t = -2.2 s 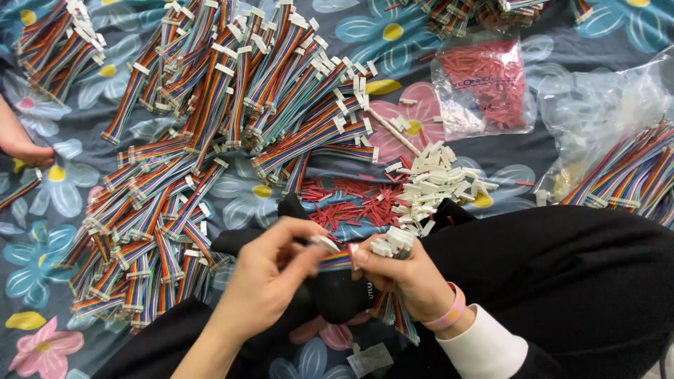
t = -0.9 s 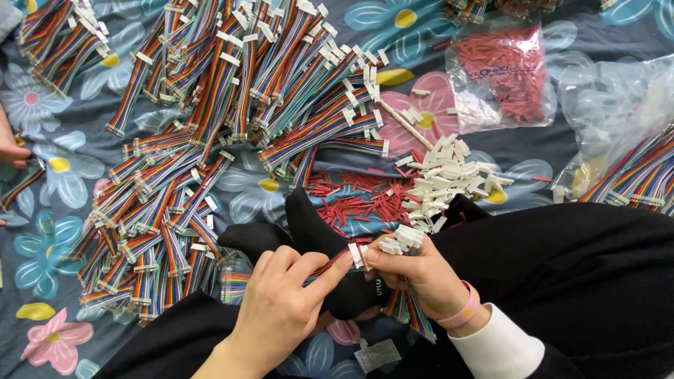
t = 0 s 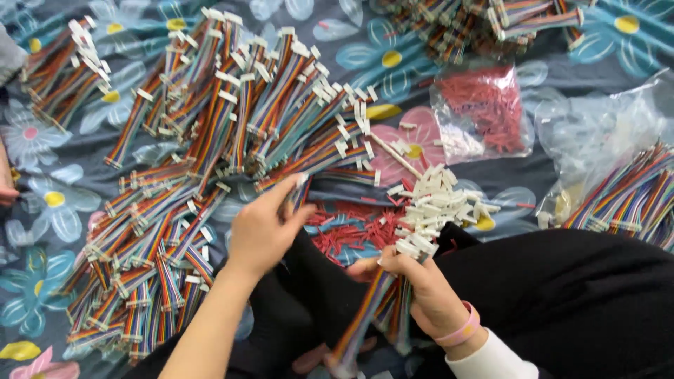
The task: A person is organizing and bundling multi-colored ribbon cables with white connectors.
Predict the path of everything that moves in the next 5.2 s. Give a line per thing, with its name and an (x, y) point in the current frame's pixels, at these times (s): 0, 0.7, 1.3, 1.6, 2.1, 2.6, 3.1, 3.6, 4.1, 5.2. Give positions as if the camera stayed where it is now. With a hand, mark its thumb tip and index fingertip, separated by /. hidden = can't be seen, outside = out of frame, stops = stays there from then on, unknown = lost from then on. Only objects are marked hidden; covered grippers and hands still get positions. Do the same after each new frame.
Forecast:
bundle of rainbow ribbon cables: (401, 290) (408, 289) (404, 285) (418, 292) (416, 302) (396, 304) (398, 306) (400, 309) (398, 311) (401, 305)
rainbow ribbon cable: (293, 200) (305, 236) (304, 260) (319, 232) (310, 248) (312, 311) (293, 309) (295, 312) (311, 315) (286, 308)
rainbow ribbon cable: hidden (336, 272) (342, 278) (348, 304) (347, 296) (333, 302) (321, 306) (309, 302) (318, 303) (310, 299)
left hand: (310, 211)/(301, 182) (341, 237)/(344, 239) (345, 260)/(335, 268) (357, 226)/(339, 230) (337, 250)/(327, 253) (338, 309)/(354, 288) (346, 318)/(340, 287) (352, 314)/(352, 287) (362, 319)/(363, 286) (332, 306)/(337, 284)
right hand: (382, 260)/(377, 277) (367, 261)/(367, 266) (360, 251)/(387, 273) (377, 264)/(381, 263) (370, 260)/(404, 281) (364, 276)/(356, 272) (359, 282)/(355, 274) (355, 298)/(361, 306) (362, 297)/(373, 311) (360, 288)/(368, 304)

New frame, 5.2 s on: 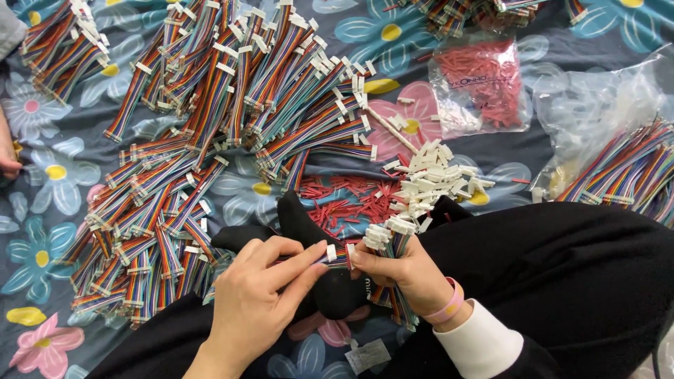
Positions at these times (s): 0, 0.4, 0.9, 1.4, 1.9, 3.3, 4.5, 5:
bundle of rainbow ribbon cables: (389, 270) (391, 271) (390, 264) (394, 255) (402, 254) (401, 262) (395, 268) (397, 269)
rainbow ribbon cable: (300, 261) (294, 269) (325, 249) hidden hidden hidden hidden hidden
rainbow ribbon cable: hidden hidden hidden (284, 146) (276, 232) (317, 255) (309, 266) (313, 262)
rainbow ribbon cable: hidden hidden hidden hidden (334, 209) (351, 308) (319, 253) (320, 251)
left hand: (321, 267)/(326, 246) (312, 278)/(335, 250) (314, 238)/(294, 246) (291, 150)/(279, 144) (318, 222)/(306, 231) (357, 253)/(365, 230) (355, 269)/(360, 239) (358, 266)/(360, 234)
right hand: (350, 253)/(357, 268) (349, 254)/(354, 263) (354, 235)/(371, 244) (379, 206)/(364, 205) (389, 192)/(388, 202) (359, 243)/(376, 240) (356, 252)/(360, 263) (358, 247)/(364, 260)

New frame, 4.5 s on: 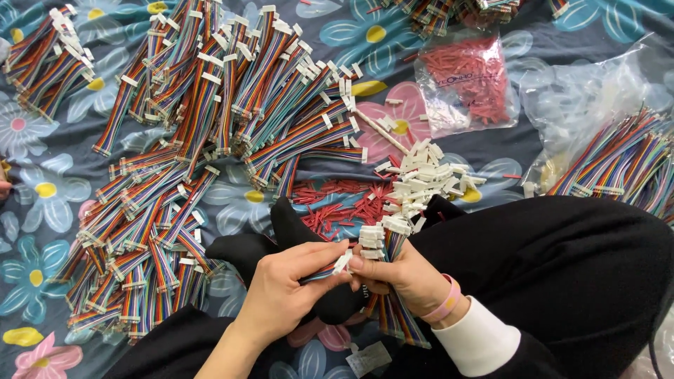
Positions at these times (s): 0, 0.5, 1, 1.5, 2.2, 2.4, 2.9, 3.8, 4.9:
bundle of rainbow ribbon cables: (388, 274) (389, 275) (392, 272) (396, 273) (401, 270) (398, 268) (395, 265) (406, 243) (405, 247)
rainbow ribbon cable: (300, 277) (304, 273) (276, 268) (285, 256) (292, 255) (290, 253) (286, 248) hidden hidden
rainbow ribbon cable: (311, 263) (311, 261) (295, 259) (298, 250) (309, 249) (299, 242) hidden hidden hidden
rainbow ribbon cable: hidden hidden hidden hidden hidden hidden hidden (282, 132) (301, 221)
left hand: (347, 278)/(350, 247) (350, 274)/(351, 242) (335, 265)/(339, 246) (333, 258)/(344, 237) (332, 259)/(349, 237) (326, 254)/(348, 233) (323, 239)/(327, 235) (300, 131)/(291, 132) (349, 221)/(351, 221)
right hand: (347, 260)/(353, 271) (349, 255)/(356, 267) (352, 255)/(358, 263) (355, 249)/(358, 260) (360, 245)/(366, 258) (357, 247)/(365, 261) (358, 227)/(381, 244) (387, 202)/(382, 204) (364, 216)/(368, 222)

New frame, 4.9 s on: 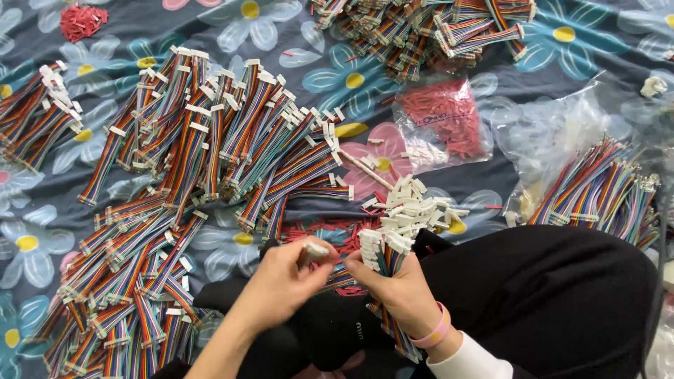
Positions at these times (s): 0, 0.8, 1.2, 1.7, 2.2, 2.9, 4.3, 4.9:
bundle of rainbow ribbon cables: (389, 290) (385, 300) (382, 308) (379, 311) (381, 310) (380, 312) (380, 310) (380, 294)
rainbow ribbon cable: (284, 268) (278, 313) (275, 317) (273, 318) (276, 315) (280, 308) (277, 303) hidden
rainbow ribbon cable: (332, 279) (309, 304) (304, 306) (304, 308) (306, 304) (295, 311) (282, 300) hidden
left hand: (333, 265)/(335, 265) (338, 310)/(344, 274) (336, 311)/(340, 282) (339, 322)/(340, 289) (329, 322)/(339, 284) (326, 306)/(333, 291) (321, 312)/(329, 287) (289, 186)/(288, 183)
right hand: (347, 260)/(351, 266) (344, 288)/(344, 265) (340, 296)/(346, 312) (340, 301)/(348, 318) (337, 296)/(352, 305) (336, 307)/(338, 306) (338, 288)/(346, 293) (354, 257)/(365, 246)

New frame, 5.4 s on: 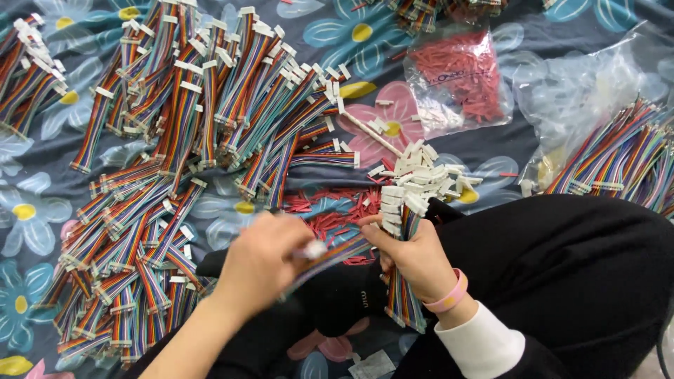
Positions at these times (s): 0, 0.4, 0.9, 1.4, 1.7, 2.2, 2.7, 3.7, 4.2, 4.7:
bundle of rainbow ribbon cables: (402, 258) (394, 265) (386, 291) (384, 286) (388, 288) (384, 292) (383, 295) (386, 293) (386, 287) (398, 243)
rainbow ribbon cable: (263, 268) (276, 207) (275, 278) (281, 287) (270, 303) (287, 303) (285, 297) (268, 295) (276, 274) hidden
rainbow ribbon cable: (326, 258) (320, 282) (321, 337) (304, 294) (285, 291) (298, 288) (298, 290) (278, 291) (286, 273) hidden
left hand: (313, 253)/(310, 242) (312, 205)/(306, 198) (305, 277)/(326, 273) (340, 292)/(337, 262) (335, 293)/(332, 269) (342, 296)/(339, 270) (340, 296)/(336, 270) (313, 304)/(326, 273) (314, 283)/(336, 259) (252, 160)/(250, 160)
right hand: (365, 228)/(359, 228) (352, 236)/(347, 236) (341, 261)/(341, 270) (339, 264)/(337, 266) (339, 278)/(340, 274) (341, 280)/(349, 295) (339, 278)/(349, 294) (339, 272)/(348, 276) (344, 262)/(354, 274) (375, 222)/(371, 199)

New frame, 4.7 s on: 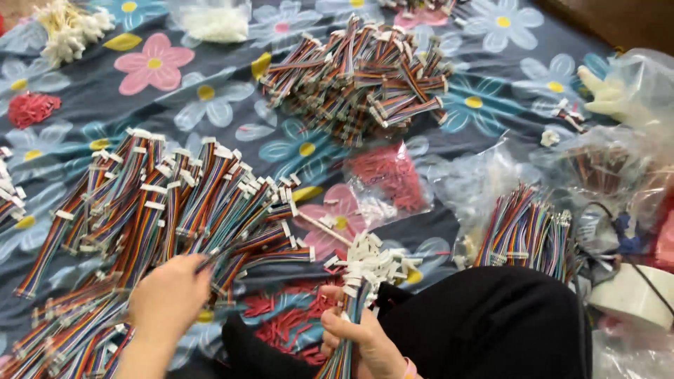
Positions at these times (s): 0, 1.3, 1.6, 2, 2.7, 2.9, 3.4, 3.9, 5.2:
bundle of rainbow ribbon cables: (349, 332) outside outside (342, 364) outside outside outside (341, 378) outside
rainbow ribbon cable: (200, 268) (239, 328) (220, 331) outside outside outside outside outside outside
rainbow ribbon cable: hidden hidden hidden (275, 378) outside outside outside outside outside
left hand: (207, 266)/(206, 265) (276, 307)/(267, 305) (256, 318)/(248, 320) outside/(277, 356) outside/(284, 372) outside/(293, 372) outside/(293, 361) outside/(271, 370) outside/(300, 357)
right hand: (324, 315)/(321, 291) outside outside (295, 356)/(298, 347) (289, 378)/outside (289, 375)/outside (293, 369)/outside (295, 367)/outside outside

